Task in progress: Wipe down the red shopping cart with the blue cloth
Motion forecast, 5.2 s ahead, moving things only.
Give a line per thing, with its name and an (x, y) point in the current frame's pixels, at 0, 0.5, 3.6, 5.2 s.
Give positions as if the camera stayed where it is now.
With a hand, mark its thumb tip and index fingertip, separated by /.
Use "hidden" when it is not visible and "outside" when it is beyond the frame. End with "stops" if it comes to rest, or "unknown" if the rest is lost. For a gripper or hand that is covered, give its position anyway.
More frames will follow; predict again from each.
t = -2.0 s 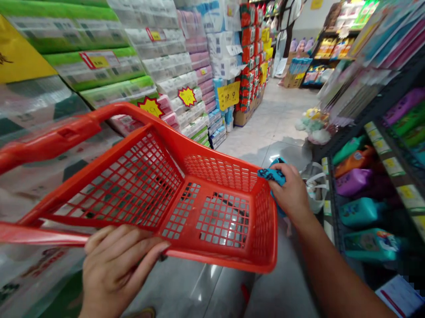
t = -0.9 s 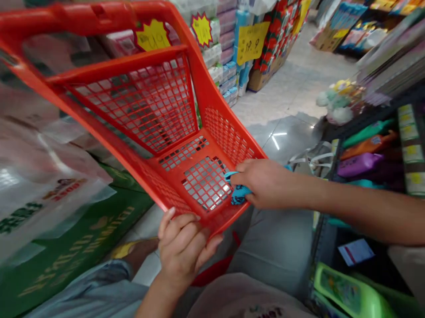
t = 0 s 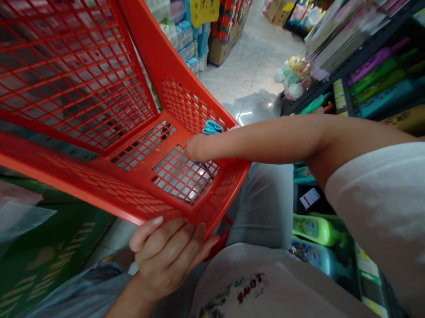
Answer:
red shopping cart: (136, 133) (102, 146) (93, 174) hidden
blue cloth: (212, 130) hidden hidden (207, 139)
left hand: (208, 232)/(202, 234) (200, 262)/(191, 267) outside unknown

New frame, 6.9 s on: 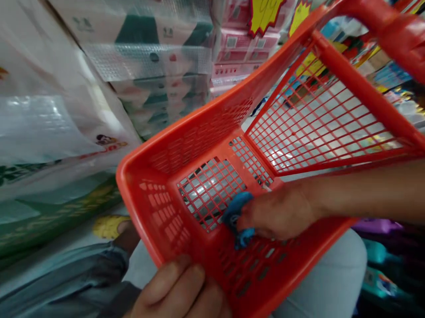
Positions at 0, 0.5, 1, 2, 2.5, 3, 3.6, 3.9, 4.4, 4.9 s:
blue cloth: (238, 219) (213, 260) (268, 210) (382, 175) hidden hidden hidden hidden hidden hidden
right hand: (264, 230)/(257, 239) (245, 270)/(231, 286) (288, 219)/(287, 225) outside/(420, 90) unknown

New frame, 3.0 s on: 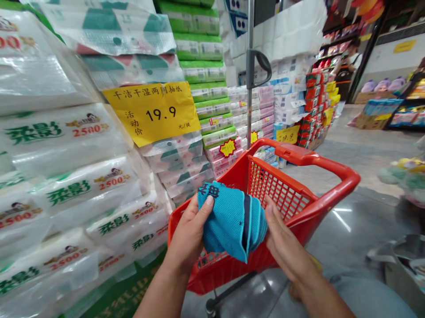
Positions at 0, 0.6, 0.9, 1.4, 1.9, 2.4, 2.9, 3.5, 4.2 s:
red shopping cart: (266, 208) (266, 208) (266, 208) (266, 208) (266, 208) (266, 208) (261, 199) (271, 190) (267, 186)
blue cloth: (231, 219) (243, 254) (243, 209) (237, 226) (253, 239) (238, 210) (292, 174) (286, 171) (260, 158)
left hand: (216, 197)/(216, 188) (223, 209)/(220, 209) (226, 217)/(235, 214) (238, 206)/(236, 204) (248, 206)/(248, 199) (240, 181)/(239, 183) (290, 181)/(293, 173) (282, 176)/(293, 171) (257, 162)/(264, 157)
right hand: (267, 220)/(270, 196) (244, 229)/(237, 227) (244, 218)/(239, 206) (246, 223)/(252, 207) (254, 218)/(248, 201) (302, 189)/(295, 184) (321, 189)/(309, 191) (328, 190)/(313, 193) (327, 187)/(318, 196)

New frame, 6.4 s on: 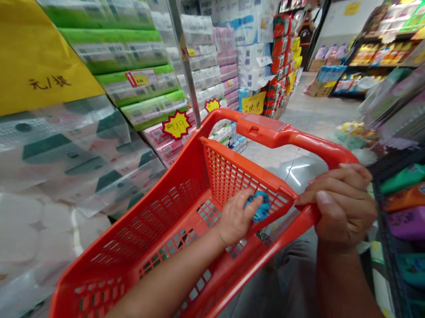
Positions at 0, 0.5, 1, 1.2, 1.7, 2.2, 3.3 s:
red shopping cart: (209, 216) (202, 220) (197, 227) (193, 230) (193, 231) (192, 227) (199, 227)
blue cloth: (259, 206) (245, 207) (216, 196) (244, 206) (238, 210) (240, 225) (207, 201)
left hand: (249, 208)/(259, 197) (242, 215)/(246, 201) (220, 202)/(218, 189) (234, 210)/(236, 197) (228, 211)/(226, 199) (235, 225)/(234, 212) (202, 206)/(205, 198)
right hand: (318, 194)/(300, 207) (274, 216)/(284, 237) (266, 203)/(284, 232) (266, 203)/(284, 230) (266, 200)/(282, 227) (268, 199)/(284, 228) (261, 197)/(275, 225)

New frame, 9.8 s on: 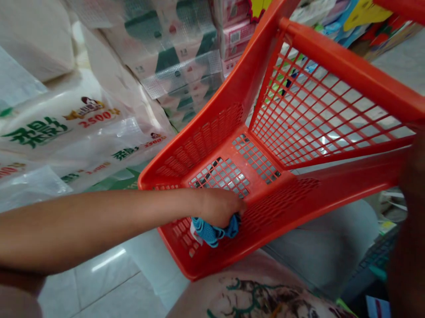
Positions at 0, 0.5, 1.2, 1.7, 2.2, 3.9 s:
red shopping cart: hidden hidden (259, 149) (258, 149) (261, 150) (277, 157)
blue cloth: (214, 230) (250, 228) (279, 196) (328, 183) (301, 183) (205, 140)
left hand: (227, 219)/(239, 220) (254, 213)/(271, 205) (286, 191)/(301, 184) (319, 180)/(347, 175) (301, 180)/(321, 178) (229, 155)/(230, 146)

